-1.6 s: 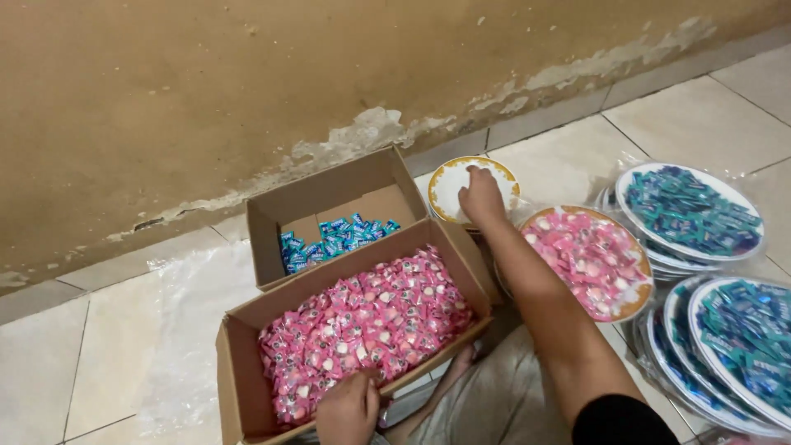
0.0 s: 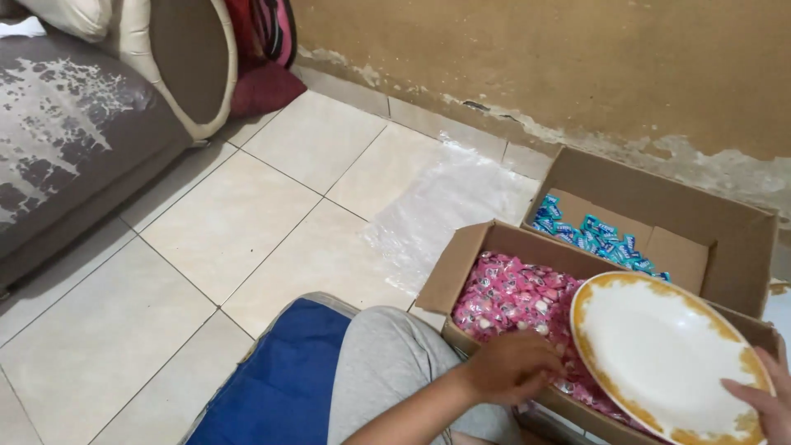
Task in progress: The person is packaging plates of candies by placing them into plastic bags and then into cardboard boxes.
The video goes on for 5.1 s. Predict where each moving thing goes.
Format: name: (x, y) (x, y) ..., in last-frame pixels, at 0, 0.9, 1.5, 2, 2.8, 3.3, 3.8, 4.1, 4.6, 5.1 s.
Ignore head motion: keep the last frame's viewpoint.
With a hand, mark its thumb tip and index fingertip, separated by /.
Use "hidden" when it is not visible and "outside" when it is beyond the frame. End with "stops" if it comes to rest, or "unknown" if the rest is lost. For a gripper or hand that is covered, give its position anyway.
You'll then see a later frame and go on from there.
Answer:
white plate with gold rim: (670, 361) (598, 360) (619, 389) (600, 426) (578, 425) (603, 410) (599, 396) (601, 382) (618, 383) (612, 436)
clear plastic bag: (447, 216) (441, 211) (619, 176) (644, 262) (633, 261) (622, 285) (618, 290) (619, 294) (620, 298) (619, 357)
left hand: (541, 368)/(557, 366) (395, 177)/(399, 180) (549, 160)/(548, 159) (572, 211)/(568, 211) (573, 245)/(574, 243) (557, 269)/(560, 266) (540, 289)/(547, 275) (539, 308)/(531, 289) (549, 403)/(552, 383) (523, 435)/(531, 415)
right hand: (707, 379)/(740, 352) (646, 370)/(667, 349) (698, 410)/(709, 367) (681, 421)/(673, 373) (665, 415)/(668, 356) (690, 415)/(692, 363) (688, 404)/(691, 364) (686, 400)/(693, 370) (696, 432)/(708, 425) outside

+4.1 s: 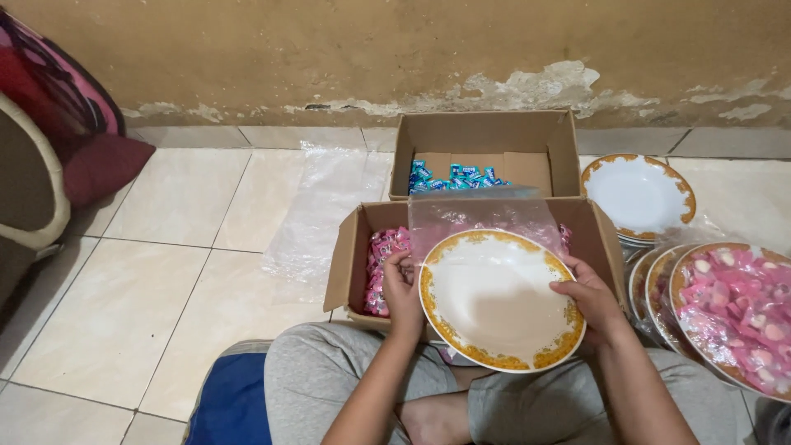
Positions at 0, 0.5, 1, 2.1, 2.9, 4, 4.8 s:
white plate with gold rim: (502, 300) (510, 295) (510, 341) (482, 299) (480, 296) (479, 296) (480, 304)
clear plastic bag: (482, 222) (481, 226) (495, 274) (497, 351) (492, 352) (487, 334) (490, 330)
left hand: (418, 265)/(405, 252) (454, 341)/(448, 323) (442, 378)/(441, 358) (409, 386)/(424, 396) (422, 376)/(426, 369) (429, 361)/(420, 331) (414, 319)/(409, 314)
right hand: (554, 283)/(555, 257) (566, 305)/(575, 295) (597, 373)/(584, 375) (613, 407)/(613, 384) (585, 404)/(588, 386) (565, 378)/(581, 350) (585, 337)/(587, 319)

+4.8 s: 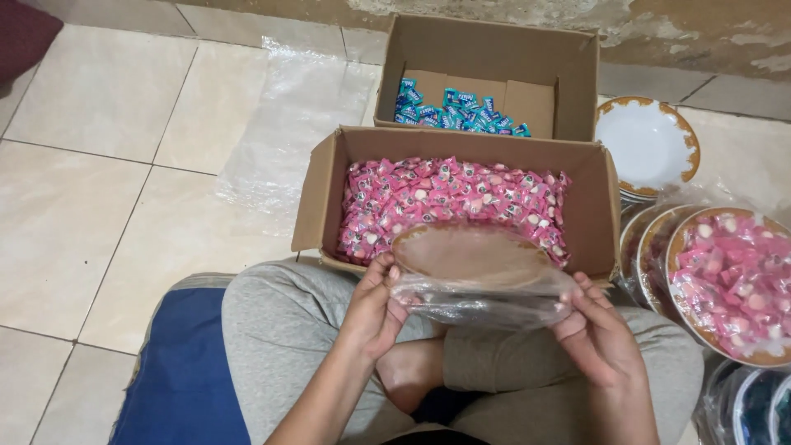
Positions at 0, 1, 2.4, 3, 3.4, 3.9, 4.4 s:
white plate with gold rim: (471, 256) (479, 251) (478, 236) (469, 231) (466, 244) (458, 240) (459, 243)
clear plastic bag: (478, 284) (484, 273) (483, 252) (470, 239) (467, 245) stops
left hand: (397, 269)/(392, 262) (408, 255)/(411, 263) (412, 232)/(409, 234) (392, 207)/(393, 204) (428, 243)/(421, 233) (454, 251)/(453, 230) (383, 234)/(388, 221)
right hand: (575, 296)/(579, 278) (568, 281)/(561, 266) (568, 246)/(564, 244) (544, 246)/(549, 234) (522, 273)/(527, 255) (506, 263)/(503, 249) (525, 256)/(512, 244)

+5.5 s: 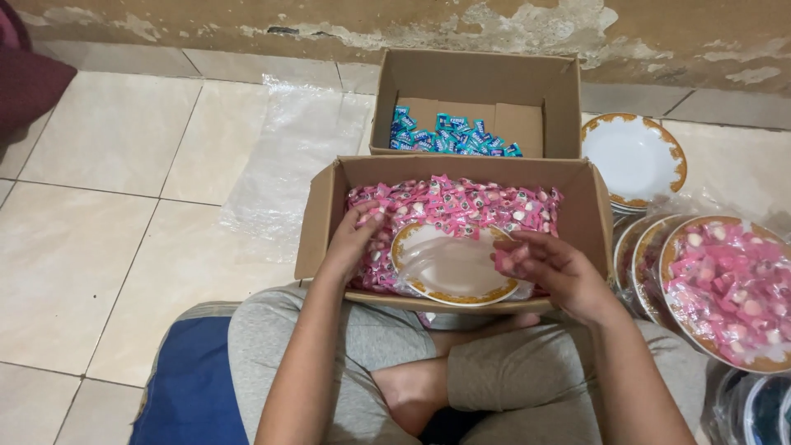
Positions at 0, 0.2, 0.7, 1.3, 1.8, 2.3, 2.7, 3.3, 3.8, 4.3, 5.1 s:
pink wrapped candies: (508, 258) (464, 278) hidden hidden hidden hidden hidden hidden hidden hidden hidden
pink wrapped candies: hidden hidden hidden (374, 225) (458, 293) hidden hidden hidden hidden hidden hidden
pink wrapped candies: hidden hidden hidden hidden hidden hidden hidden (539, 245) (446, 259) hidden hidden
pink wrapped candies: hidden hidden hidden hidden hidden hidden hidden hidden hidden (375, 232) (459, 278)
left hand: (378, 215)/(376, 203) (371, 217)/(374, 198) (381, 229)/(373, 200) (381, 229)/(373, 203) (452, 297)/(459, 272) (423, 209)/(430, 198) (389, 197)/(393, 186) (364, 211)/(366, 207) (368, 211)/(370, 208) (368, 213)/(369, 209) (462, 283)/(471, 268)
right hand: (525, 264)/(514, 232) (526, 253)/(510, 235) (528, 290)/(520, 271) (548, 256)/(542, 242) (546, 262)/(537, 249) (543, 261)/(532, 248) (541, 261)/(533, 244) (539, 257)/(538, 235) (517, 245)/(514, 239) (536, 276)/(533, 262) (541, 254)/(538, 234)

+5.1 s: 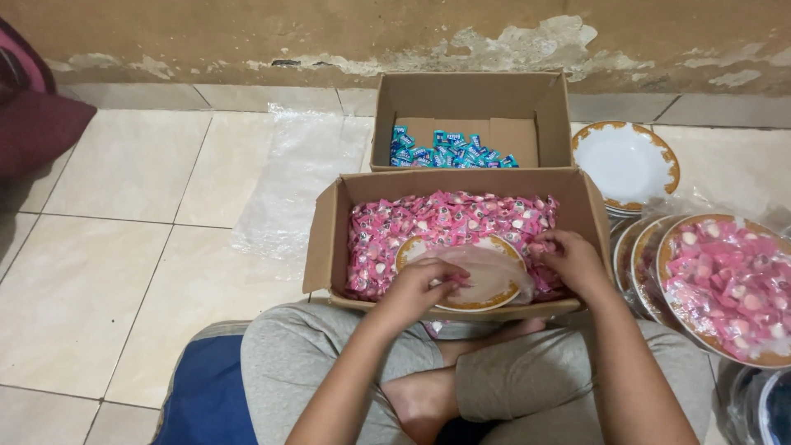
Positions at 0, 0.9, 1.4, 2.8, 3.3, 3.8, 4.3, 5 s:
pink wrapped candies: hidden hidden hidden hidden (380, 246) (448, 281) (462, 273) (462, 273)
left hand: (458, 286)/(467, 272) (375, 256)/(378, 238) (382, 251)/(381, 238) (384, 253)/(386, 245) (383, 252)/(386, 243) (448, 290)/(460, 271) (399, 237)/(403, 223) (382, 243)/(373, 225)
right hand: (538, 257)/(533, 239) (543, 255)/(537, 235) (540, 251)/(539, 228) (534, 281)/(526, 267) (537, 251)/(532, 237) stops

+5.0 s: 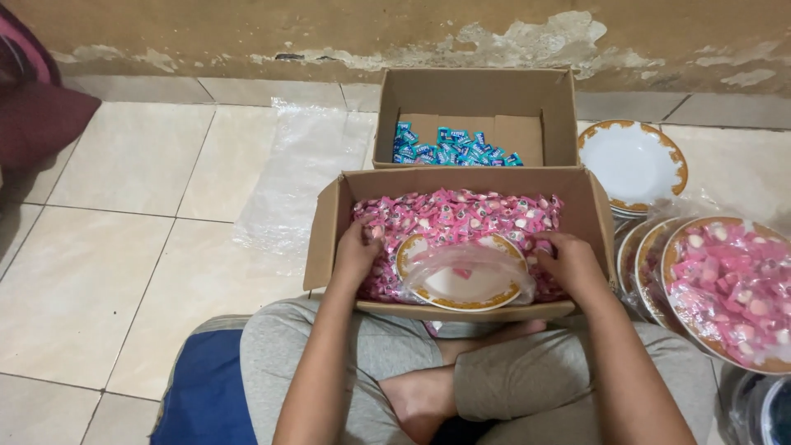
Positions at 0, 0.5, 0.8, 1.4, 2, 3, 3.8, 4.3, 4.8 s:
pink wrapped candies: (539, 247) (474, 274) (458, 269) (458, 269) (458, 269) hidden hidden hidden hidden
left hand: (383, 240)/(374, 222) (388, 241)/(384, 225) (383, 240)/(385, 228) (390, 244)/(390, 228) (394, 238)/(390, 221) (449, 286)/(452, 286) (414, 275)/(415, 275) (258, 217)/(265, 217) (190, 236)/(185, 225)
right hand: (537, 252)/(534, 235) (481, 284)/(468, 264) (527, 236)/(518, 227) (545, 261)/(539, 250) (533, 258)/(530, 243) (533, 255)/(527, 239) (535, 253)/(530, 238) stops

